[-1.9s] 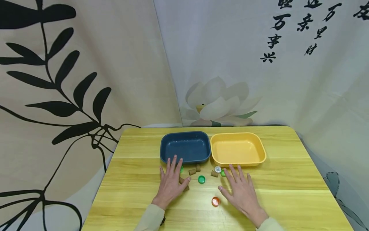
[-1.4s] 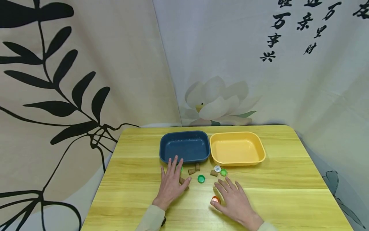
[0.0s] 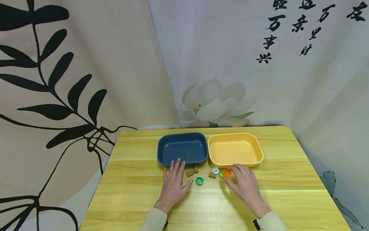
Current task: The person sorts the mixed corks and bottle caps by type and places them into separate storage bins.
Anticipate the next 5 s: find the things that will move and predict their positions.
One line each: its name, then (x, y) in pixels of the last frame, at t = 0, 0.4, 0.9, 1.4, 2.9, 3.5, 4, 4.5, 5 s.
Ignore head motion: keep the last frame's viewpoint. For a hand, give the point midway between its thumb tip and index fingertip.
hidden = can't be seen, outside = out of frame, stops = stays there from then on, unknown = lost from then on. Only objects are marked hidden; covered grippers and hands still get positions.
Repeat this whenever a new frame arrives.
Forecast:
orange bottle cap: (227, 173) (230, 157) (227, 151) (226, 158) stops
brown cork: (212, 175) (212, 175) (212, 175) (212, 175) (212, 175) (213, 176) (213, 177) (213, 180) (214, 183)
right hand: (223, 174) (227, 157) (223, 151) (225, 149) unknown

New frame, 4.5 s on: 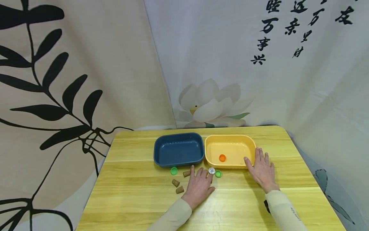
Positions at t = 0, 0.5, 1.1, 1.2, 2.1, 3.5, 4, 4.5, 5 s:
brown cork: (210, 180) (211, 183) (201, 176) (197, 171) (183, 149) (185, 154) stops
left hand: (210, 182) (204, 180) (197, 176) (194, 172) (179, 149) (177, 155) (179, 166) (178, 171) (170, 168)

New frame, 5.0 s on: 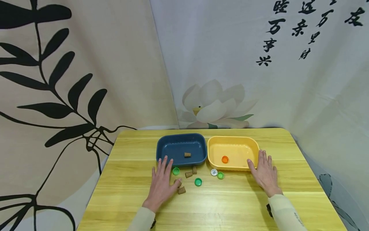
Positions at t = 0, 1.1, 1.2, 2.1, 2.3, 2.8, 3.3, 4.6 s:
dark green bottle cap: (198, 182) (198, 182) (198, 182) (198, 182) (197, 182) (198, 183) (205, 179) (237, 154)
left hand: (173, 168) (157, 164) (157, 165) (157, 170) (157, 170) (159, 171) (164, 171) (179, 174)

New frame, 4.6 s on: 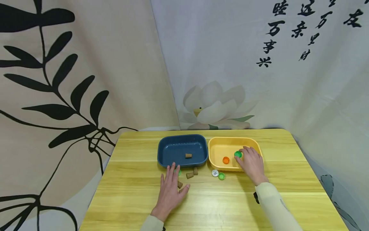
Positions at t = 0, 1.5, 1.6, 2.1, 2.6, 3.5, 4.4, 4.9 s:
brown cork: (182, 191) (182, 191) (182, 191) (182, 191) (182, 191) (179, 185) (178, 154) (181, 151)
left hand: (180, 175) (167, 178) (169, 180) (180, 188) (183, 190) (176, 186) (176, 156) (178, 151)
right hand: (234, 154) (200, 161) (199, 161) unknown

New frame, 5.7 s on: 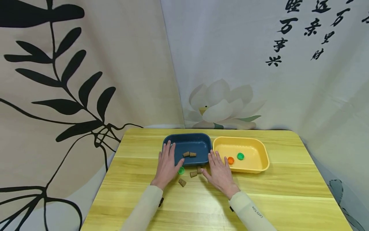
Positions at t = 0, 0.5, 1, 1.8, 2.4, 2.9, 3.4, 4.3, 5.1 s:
brown cork: (182, 182) (182, 182) (182, 182) (182, 182) (182, 182) (181, 183) (180, 182) (179, 157) (180, 150)
left hand: (175, 151) (175, 167) (174, 175) (179, 180) (179, 182) (178, 184) (177, 183) (176, 158) (177, 151)

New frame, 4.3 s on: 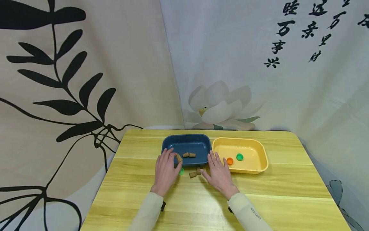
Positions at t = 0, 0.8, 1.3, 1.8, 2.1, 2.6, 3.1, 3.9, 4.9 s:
light green bottle cap: (182, 172) (182, 172) (182, 172) (182, 172) (182, 172) (182, 172) (182, 172) (182, 172) (180, 180)
left hand: (176, 159) (177, 151) (177, 153) (175, 151) (170, 157) (169, 167) (170, 172) (180, 174) (179, 183)

